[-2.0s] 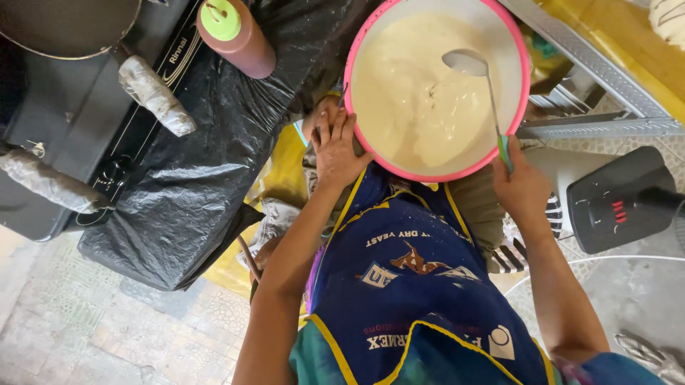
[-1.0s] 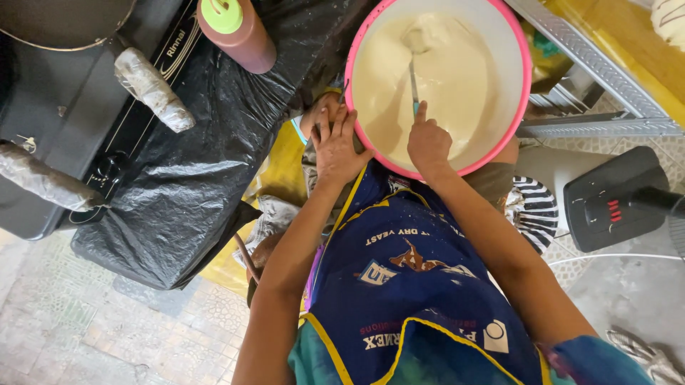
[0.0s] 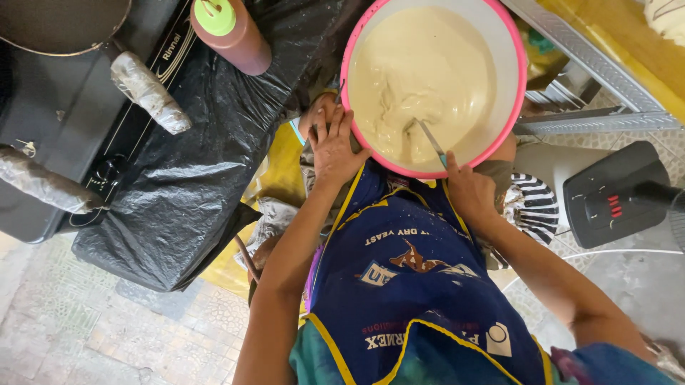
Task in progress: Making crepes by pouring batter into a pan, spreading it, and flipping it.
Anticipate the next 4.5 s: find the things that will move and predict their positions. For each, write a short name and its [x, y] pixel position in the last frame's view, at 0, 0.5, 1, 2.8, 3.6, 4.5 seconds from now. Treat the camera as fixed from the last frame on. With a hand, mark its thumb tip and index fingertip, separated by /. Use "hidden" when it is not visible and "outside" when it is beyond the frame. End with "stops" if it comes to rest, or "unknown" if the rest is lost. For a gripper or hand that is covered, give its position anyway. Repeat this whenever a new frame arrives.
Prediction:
metal ladle with green handle: [430, 139] [430, 88] [476, 94] [455, 168] stops
left hand: [371, 152]/[350, 111] [370, 152]/[350, 113] [370, 152]/[350, 111] outside [117, 46]/outside outside
right hand: [454, 178]/[450, 153] [445, 128]/[445, 101] [484, 139]/[488, 118] [479, 178]/[476, 173] [478, 181]/[469, 160] [448, 170]/[469, 157]

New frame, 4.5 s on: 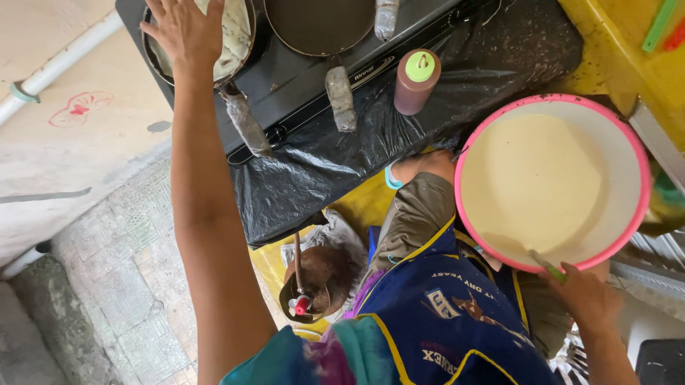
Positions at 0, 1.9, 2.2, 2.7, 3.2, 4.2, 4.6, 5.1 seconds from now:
metal ladle with green handle: [546, 265] hidden [573, 289] stops
black crepe pan with wrapped handle: [209, 32] [209, 32] [209, 32] [203, 68] [168, 75] [204, 90] stops
left hand: outside outside [364, 142]/[352, 130] [244, 119]/[257, 126] [172, 101]/[202, 111] [319, 280]/[304, 294] [309, 302]/[300, 305] [314, 303]/[304, 312]
right hand: [538, 267]/[561, 265] [530, 253]/[539, 237] [485, 251]/[486, 231] [373, 191]/[369, 173] [371, 228]/[366, 217] [400, 248]/[394, 237] [498, 243]/[506, 227] [532, 269]/[540, 254]

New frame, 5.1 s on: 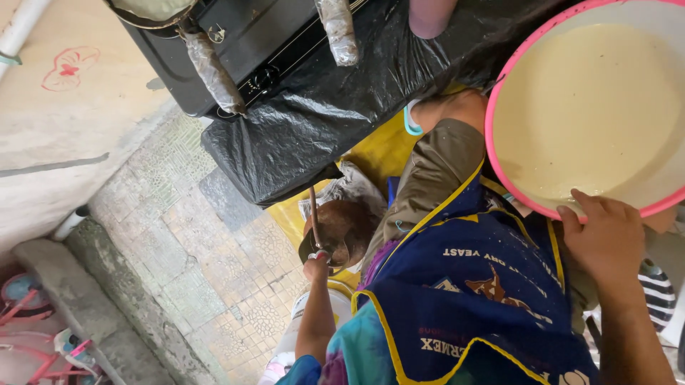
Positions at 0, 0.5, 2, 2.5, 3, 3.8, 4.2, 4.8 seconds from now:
black crepe pan with wrapped handle: [152, 9] [152, 9] outside outside stops
left hand: [328, 252]/[320, 261] [323, 254]/[319, 260] [161, 21]/[190, 41] [286, 196]/[305, 214] [330, 248]/[321, 254] stops
right hand: [564, 210]/[575, 193] [533, 217]/[542, 202] [495, 215]/[499, 194] [497, 215]/[502, 196] [491, 218]/[494, 199] [491, 222]/[491, 207] stops

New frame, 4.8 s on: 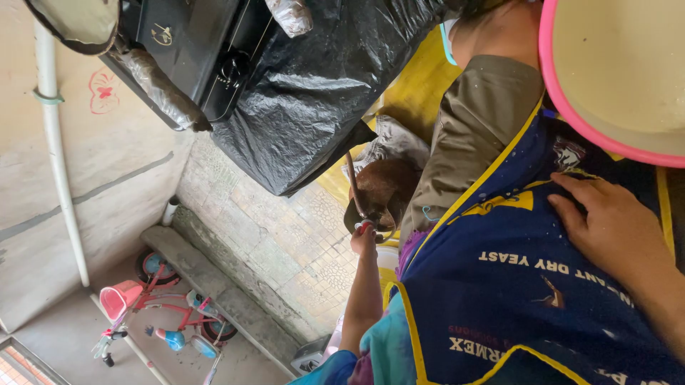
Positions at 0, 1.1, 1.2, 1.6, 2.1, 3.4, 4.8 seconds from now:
black crepe pan with wrapped handle: [73, 19] [73, 19] [73, 19] [73, 19] [73, 19] outside hidden
black crepe pan with wrapped handle: [289, 16] [289, 16] [289, 16] [289, 16] hidden [36, 23] hidden
left hand: [372, 223]/[366, 222] [372, 225]/[362, 223] [372, 225]/[363, 222] [373, 222]/[360, 222] [365, 238]/[368, 232] [100, 277]/[150, 241] [673, 107]/[653, 133]
right hand: [553, 201]/[553, 176] [551, 198]/[550, 174] [551, 197]/[550, 174] [550, 198]/[551, 174] [549, 199]/[549, 171] [137, 66]/[179, 65] unknown

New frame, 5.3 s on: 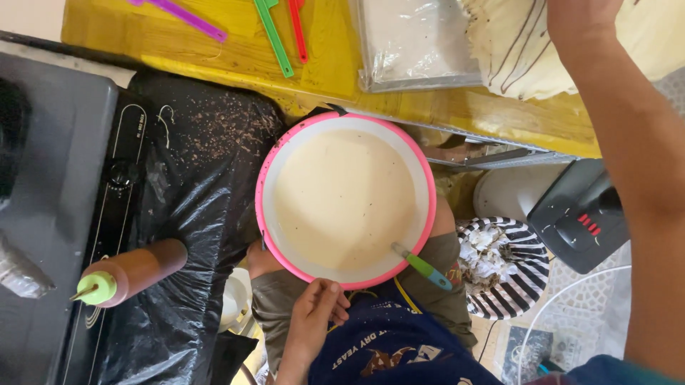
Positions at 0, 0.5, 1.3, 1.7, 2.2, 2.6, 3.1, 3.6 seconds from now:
chocolate squeeze bottle with green cap: [133, 273] [133, 273] [131, 272] [260, 314] [343, 263] [288, 240] [139, 300] [140, 299]
black crepe pan with wrapped handle: hidden hidden outside [182, 319] [272, 282] [184, 318] outside outside
black crepe pan with wrapped handle: [21, 269] [21, 269] [21, 269] [21, 269] [21, 269] [21, 269] [21, 269] outside
left hand: [335, 284]/[341, 296] [350, 282]/[354, 281] outside [263, 373]/outside [314, 350]/[312, 360] outside outside outside

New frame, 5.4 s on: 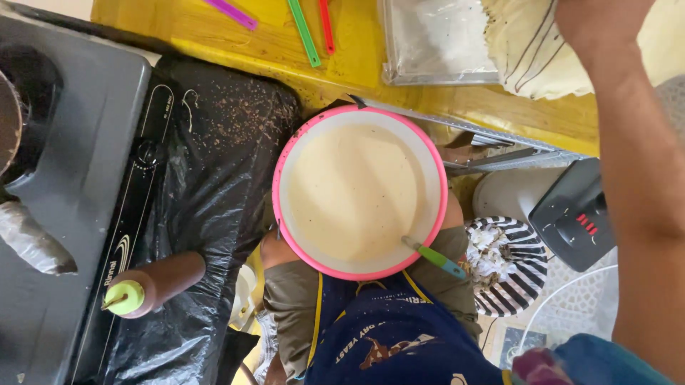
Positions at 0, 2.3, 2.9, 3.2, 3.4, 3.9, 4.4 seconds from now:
chocolate squeeze bottle with green cap: [157, 283] hidden hidden [155, 271] [163, 257] [361, 233] [405, 237]
black crepe pan with wrapped handle: hidden hidden outside outside outside [331, 246] [315, 235]
left hand: [216, 347]/[225, 330] outside [119, 276]/[137, 259] outside outside [345, 327]/[341, 329] [334, 322]/[329, 333]
right hand: [505, 29]/[546, 2] outside [345, 166]/[329, 128] [164, 307]/[153, 232] [158, 274]/[164, 221] [367, 266]/[365, 217] [386, 259]/[397, 204]

